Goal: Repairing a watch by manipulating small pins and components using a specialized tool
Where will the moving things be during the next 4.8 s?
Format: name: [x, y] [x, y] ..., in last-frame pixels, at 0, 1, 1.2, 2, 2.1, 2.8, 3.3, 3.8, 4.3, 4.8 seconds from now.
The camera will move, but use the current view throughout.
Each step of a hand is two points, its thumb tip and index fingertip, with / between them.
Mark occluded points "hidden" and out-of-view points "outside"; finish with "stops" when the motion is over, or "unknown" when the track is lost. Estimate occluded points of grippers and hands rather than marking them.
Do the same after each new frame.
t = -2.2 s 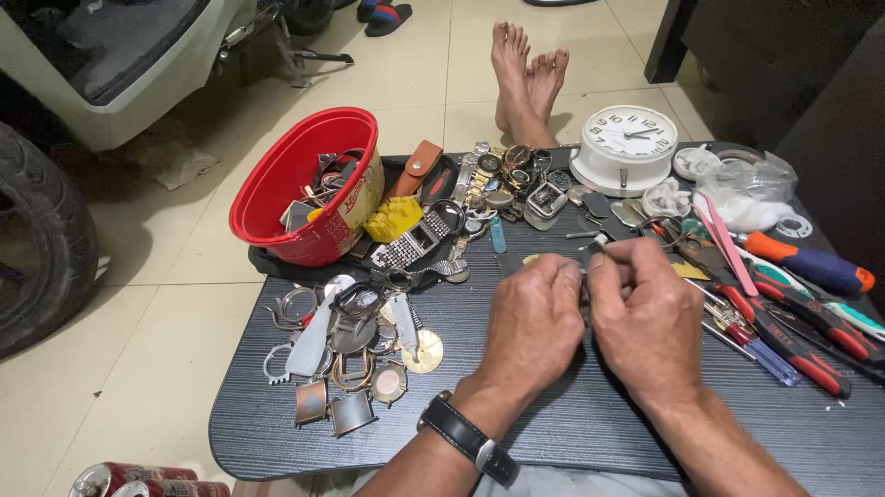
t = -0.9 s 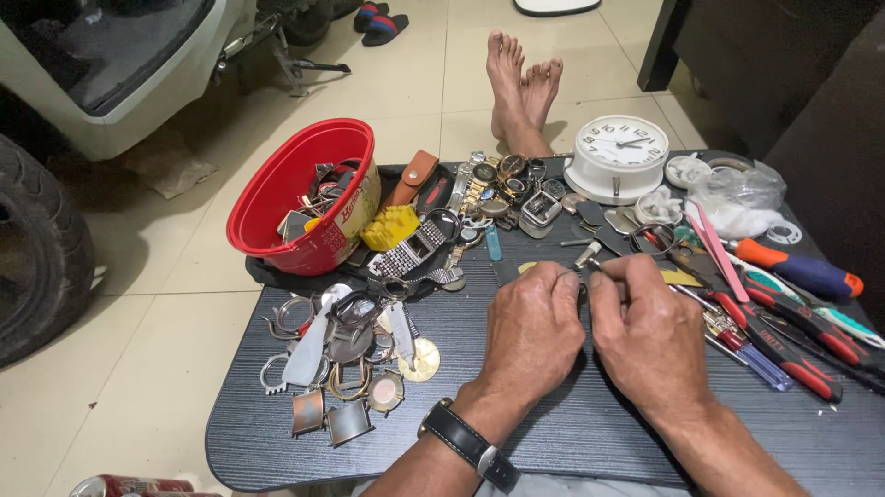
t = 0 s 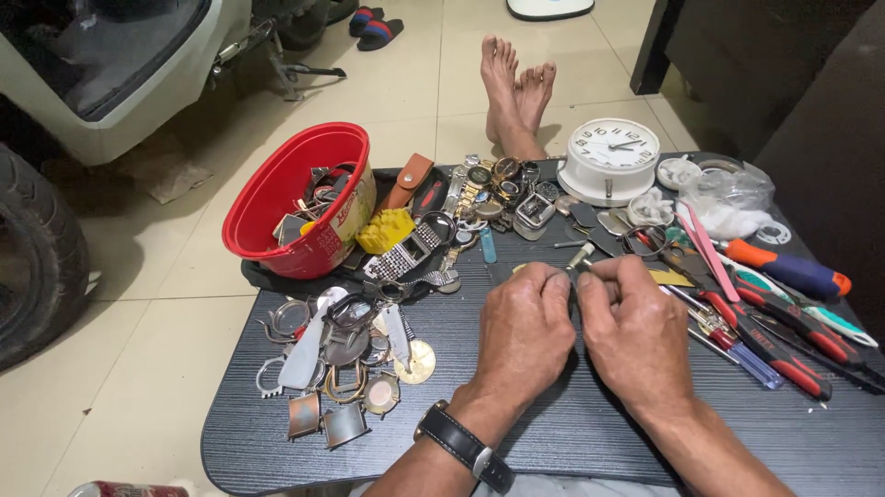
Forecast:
left hand: [560, 284]/[563, 294] [561, 283]/[568, 296] [555, 278]/[565, 289] [563, 286]/[567, 293] [563, 283]/[569, 292] [548, 267]/[560, 279] [555, 273]/[568, 284] stops
right hand: [589, 283]/[592, 283] [588, 268]/[589, 265] [592, 282]/[585, 279] [587, 273]/[582, 272] [587, 277]/[582, 276] [595, 284]/[591, 278] stops

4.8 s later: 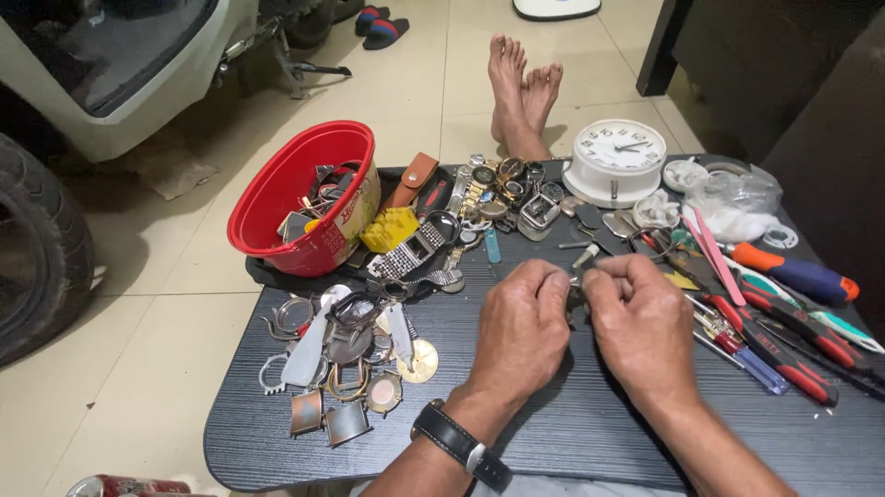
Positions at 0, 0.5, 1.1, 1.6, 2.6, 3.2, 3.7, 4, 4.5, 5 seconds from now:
left hand: [557, 276]/[569, 291] [576, 274]/[569, 286] [562, 278]/[570, 289] [561, 276]/[575, 294] [554, 271]/[574, 293] [565, 280]/[565, 300] [559, 279]/[566, 290] [556, 275]/[565, 288] [551, 279]/[557, 298] [547, 270]/[548, 290]

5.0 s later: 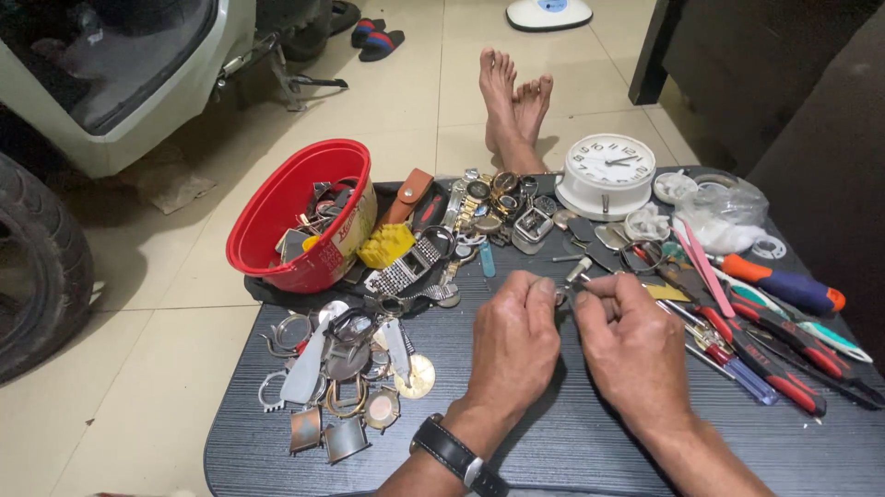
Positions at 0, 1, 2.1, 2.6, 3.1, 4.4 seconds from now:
small metal watch case: [560, 297] [556, 294] [558, 296] [572, 301] stops
small dark metal pin tool: [584, 280] hidden [557, 280] [572, 283] [579, 294] hidden
left hand: [545, 288]/[546, 307] [541, 284]/[549, 300] [545, 286]/[556, 301] [558, 296]/[564, 308] [564, 303]/[580, 300] [554, 294]/[574, 302]
right hand: [587, 302]/[587, 302] [579, 297]/[576, 292] [569, 303]/[567, 286] [585, 293]/[585, 293] [593, 288]/[593, 291] [596, 281]/[597, 269]

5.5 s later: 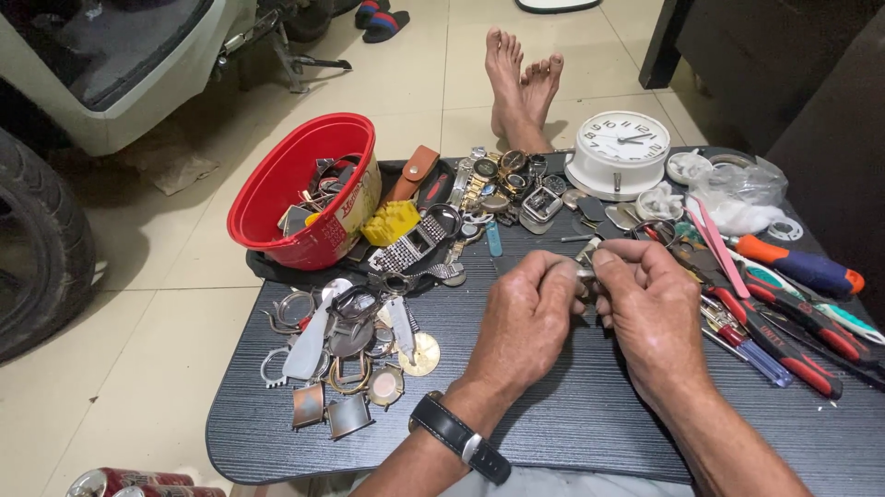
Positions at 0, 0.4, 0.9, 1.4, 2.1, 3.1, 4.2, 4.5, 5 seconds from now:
right hand: [602, 256]/[603, 249] [598, 266]/[594, 260] [592, 268]/[592, 256] [593, 260]/[589, 250] [588, 264]/[587, 253] [588, 260]/[585, 251] [596, 252]/[599, 247] [598, 249]/[600, 248] [596, 258]/[591, 251]

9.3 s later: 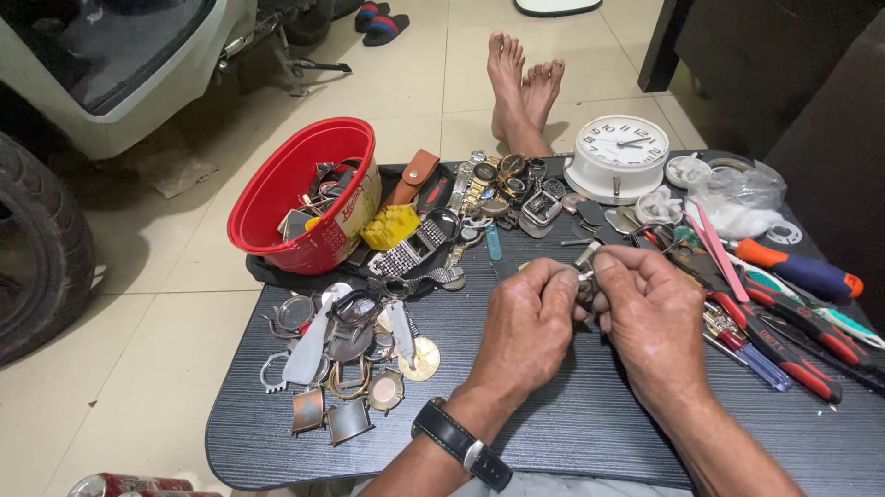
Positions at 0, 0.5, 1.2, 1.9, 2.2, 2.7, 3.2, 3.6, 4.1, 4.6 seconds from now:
small dark metal pin tool: hidden hidden hidden hidden hidden [608, 261] [592, 278] [593, 272] [591, 265] [588, 261]
right hand: [603, 261]/[600, 253] [600, 262]/[599, 254] [597, 272]/[594, 261] [604, 257]/[603, 252] [596, 261]/[598, 260] [615, 268]/[627, 250] [623, 278]/[582, 262] [602, 276]/[597, 259] [599, 277]/[606, 257] [593, 281]/[594, 263]

